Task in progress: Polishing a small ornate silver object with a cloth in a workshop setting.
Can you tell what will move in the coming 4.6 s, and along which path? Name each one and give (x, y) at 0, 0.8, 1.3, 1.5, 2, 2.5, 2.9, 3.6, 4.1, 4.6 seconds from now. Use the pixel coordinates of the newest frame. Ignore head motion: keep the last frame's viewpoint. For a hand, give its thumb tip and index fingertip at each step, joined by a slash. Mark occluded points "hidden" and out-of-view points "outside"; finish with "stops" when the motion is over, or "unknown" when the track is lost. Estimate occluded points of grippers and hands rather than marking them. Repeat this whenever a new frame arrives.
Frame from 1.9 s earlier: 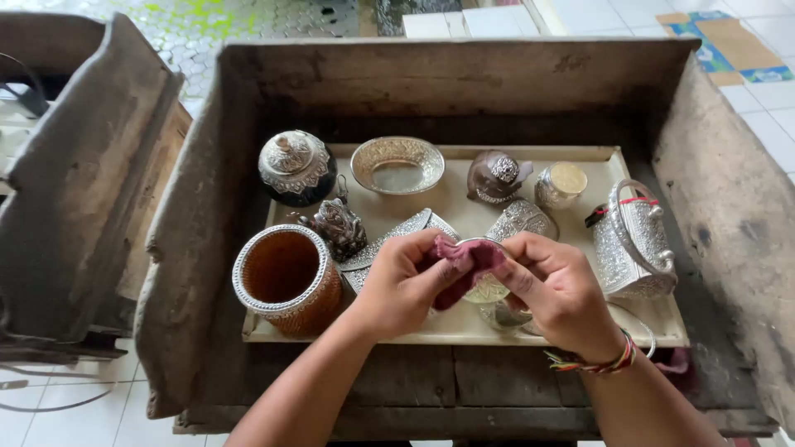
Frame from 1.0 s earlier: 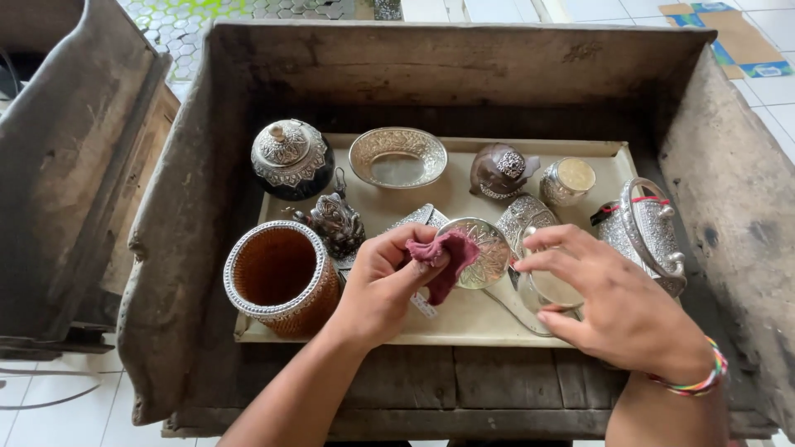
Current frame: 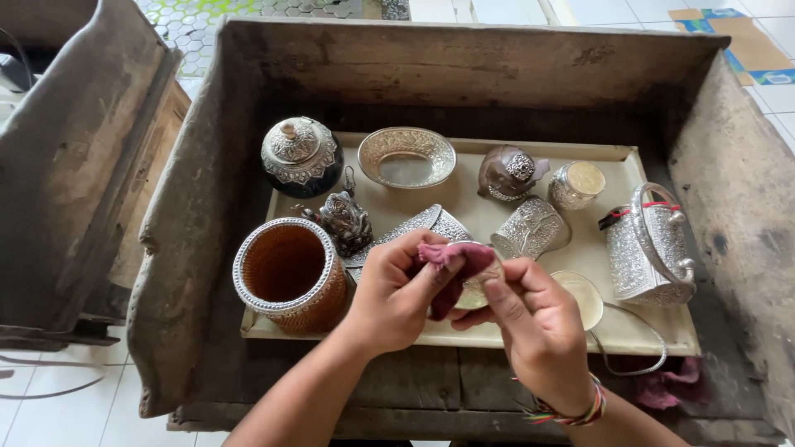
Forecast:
maroon polishing cloth: (457, 267) (456, 286) (456, 284) (462, 282) (458, 288) (465, 285) (447, 291) (449, 307) (449, 309) (446, 303)
round engraved silver lid: (476, 278) (463, 283) (466, 281) (472, 284) (476, 292) (482, 286) (471, 298) (473, 301) (469, 300) (467, 307)
left hand: (455, 254)/(453, 268) (459, 277)/(435, 299) (459, 272)/(430, 298) (463, 278)/(451, 293) (453, 277)/(443, 301) (472, 278)/(447, 298) (448, 283)/(435, 308) (457, 299)/(434, 312) (459, 304)/(431, 317) (454, 289)/(429, 312)
right hand: (493, 286)/(475, 280) (481, 295)/(460, 284) (487, 289)/(469, 286) (497, 283)/(489, 296) (497, 288)/(480, 295) (502, 284)/(478, 281) (477, 305)/(472, 324) (493, 296)/(484, 316) (494, 298)/(477, 304) (478, 300)/(471, 318)

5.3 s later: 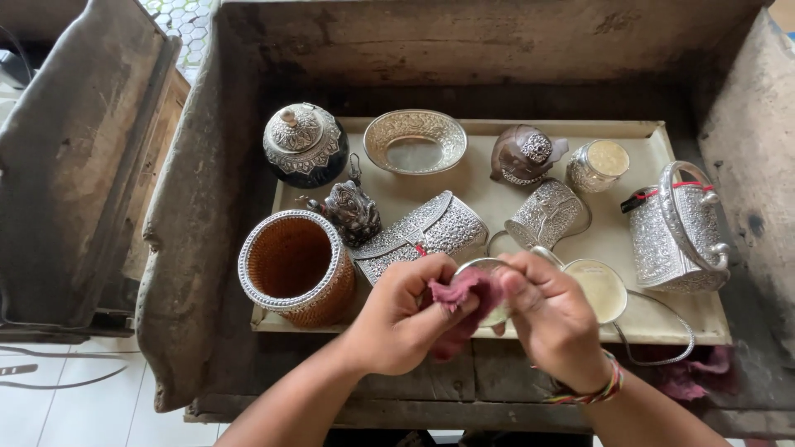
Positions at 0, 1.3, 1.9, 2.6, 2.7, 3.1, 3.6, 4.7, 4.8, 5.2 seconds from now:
maroon polishing cloth: (466, 302) (484, 284) (459, 335) (452, 325) (461, 320) (447, 323) (450, 321) (467, 324) (464, 335) (458, 345)
round engraved silver lid: (487, 291) (476, 271) (449, 308) (443, 304) (439, 310) (437, 302) (437, 303) (451, 309) (446, 303) (451, 312)
left hand: (472, 297)/(454, 306) (468, 288)/(467, 277) (416, 304)/(476, 277) (390, 282)/(472, 295) (378, 270)/(476, 289) (379, 268)/(470, 293) (395, 281)/(474, 295) (448, 265)/(422, 309) (431, 256)/(410, 300) (457, 271)/(426, 311)
right hand: (511, 281)/(500, 300) (507, 281)/(481, 261) (467, 322)/(475, 321) (459, 314)/(444, 296) (457, 321)/(444, 311) (457, 317)/(432, 292) (458, 313)/(437, 297) (473, 307)/(455, 320) (466, 320)/(446, 313) (469, 310)/(474, 330)

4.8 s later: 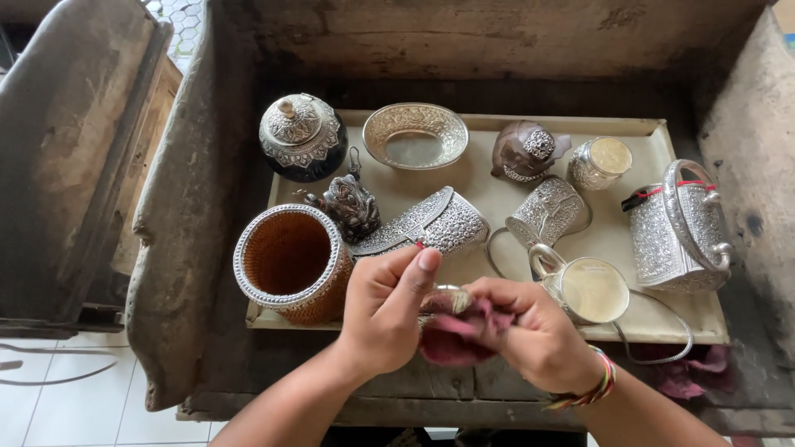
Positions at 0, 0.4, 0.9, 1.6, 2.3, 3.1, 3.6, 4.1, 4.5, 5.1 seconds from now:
left hand: (431, 254)/(409, 299) (456, 270)/(425, 310) (459, 275)/(428, 317) (441, 253)/(422, 295) (459, 268)/(438, 309) (443, 257)/(420, 298) (444, 255)/(424, 296) (470, 272)/(452, 317) (467, 269)/(453, 315) (456, 265)/(430, 305)
right hand: (465, 319)/(445, 311) (469, 309)/(473, 329) (474, 309)/(484, 330) (463, 308)/(467, 318) (468, 296)/(468, 316) (460, 310)/(481, 317) (463, 309)/(464, 316) (470, 296)/(478, 322) (468, 293)/(477, 322) (465, 313)/(462, 325)

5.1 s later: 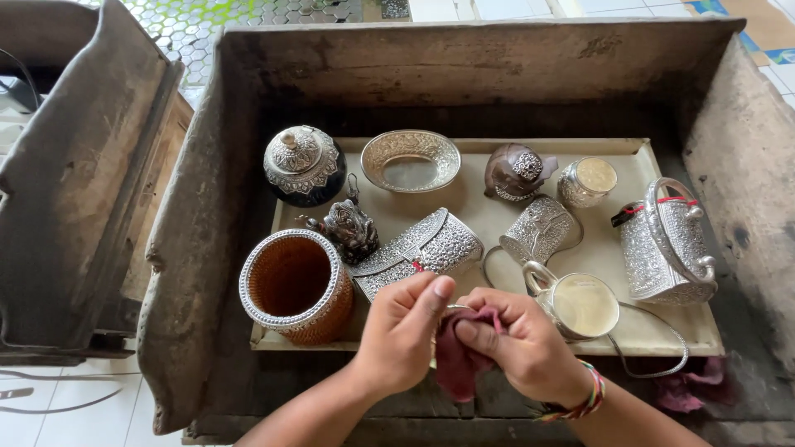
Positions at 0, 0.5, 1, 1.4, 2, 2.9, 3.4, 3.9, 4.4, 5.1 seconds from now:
maroon polishing cloth: (460, 354) (456, 358) (451, 362) (457, 340) (449, 356) (461, 350) (482, 321) (472, 307) (470, 304) (488, 305)
round engraved silver lid: (447, 323) (449, 321) (444, 322) (441, 323) (443, 319) (448, 320) (460, 312) (460, 319) (470, 288) (480, 283)
left hand: (449, 283)/(426, 322) (442, 275)/(421, 315) (436, 268)/(425, 307) (442, 279)/(432, 320) (423, 266)/(413, 310) (442, 274)/(422, 316) (491, 346)/(436, 318) (462, 295)/(458, 291) (453, 287)/(449, 276) (455, 302)/(466, 265)
right hand: (459, 329)/(457, 340) (460, 333)/(459, 339) (454, 341)/(453, 333) (465, 314)/(460, 338) (457, 338)/(452, 327) (463, 332)/(460, 333) (471, 307)/(470, 318) (479, 308)/(454, 295) (483, 305)/(468, 291) (478, 312)/(487, 285)

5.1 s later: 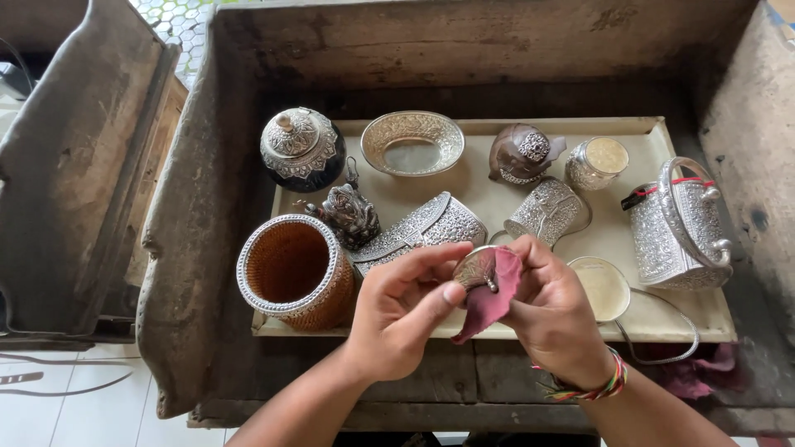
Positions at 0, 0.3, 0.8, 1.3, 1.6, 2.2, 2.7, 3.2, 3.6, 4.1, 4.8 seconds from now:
maroon polishing cloth: (492, 293) (501, 301) (472, 284) (457, 278) (448, 284) (439, 281) (464, 296) (467, 296) (465, 287) (459, 285) (442, 294)
round engraved silver lid: (483, 271) (499, 271) (479, 268) (457, 297) (471, 276) (472, 290) (460, 296) (454, 302) (451, 302) (451, 297) (479, 291)
left hand: (457, 290)/(469, 252) (501, 335)/(481, 251) (462, 284)/(461, 254) (461, 276)/(435, 286) (429, 289)/(448, 232) (438, 293)/(447, 267) (449, 292)/(442, 248) (460, 291)/(441, 257) (450, 290)/(431, 262) (457, 290)/(438, 255) (452, 301)/(446, 227)
right hand: (481, 301)/(491, 273) (472, 314)/(492, 261) (485, 303)/(473, 257) (476, 303)/(453, 277) (493, 287)/(481, 259) (483, 299)/(470, 274) (487, 309)/(468, 278) (475, 313)/(456, 281) (470, 314)/(455, 294) (471, 308)/(457, 290) (493, 294)/(485, 273)

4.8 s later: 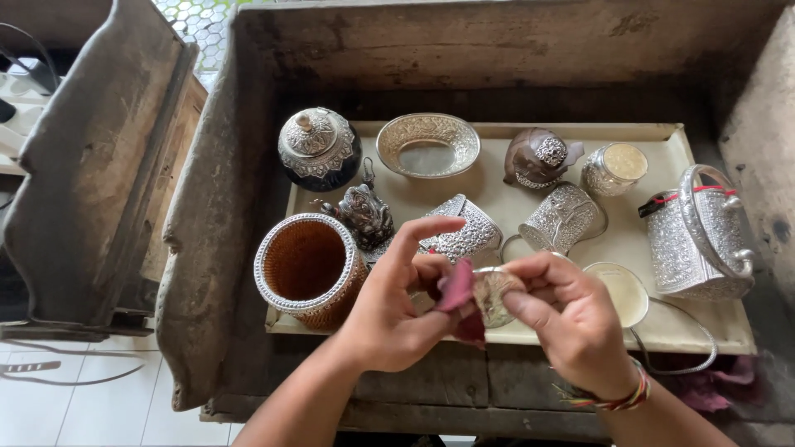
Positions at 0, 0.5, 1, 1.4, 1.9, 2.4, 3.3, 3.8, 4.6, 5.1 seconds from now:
maroon polishing cloth: (460, 298) (478, 304) (449, 282) (441, 287) (458, 310) (445, 290) (498, 278) (509, 311) (500, 327) (484, 303)
round engraved silver lid: (494, 296) (461, 310) (486, 310) (495, 290) (483, 284) (477, 303) (476, 301) (482, 303) (494, 295) (501, 289)
left hand: (469, 305)/(465, 231) (481, 303)/(471, 255) (488, 296)/(465, 248) (464, 302)/(451, 231) (464, 295)/(464, 241) (480, 297)/(455, 286) (476, 300)/(449, 306) (487, 304)/(466, 310) (510, 331)/(468, 332) (492, 321)/(474, 301)
right hand: (509, 299)/(500, 278) (486, 329)/(475, 307) (485, 327)/(480, 314) (521, 300)/(521, 273) (529, 269)/(518, 285) (500, 302)/(490, 304) (505, 292)/(480, 269) (504, 286)/(504, 287) (498, 297)/(499, 318) (495, 294)/(505, 310)

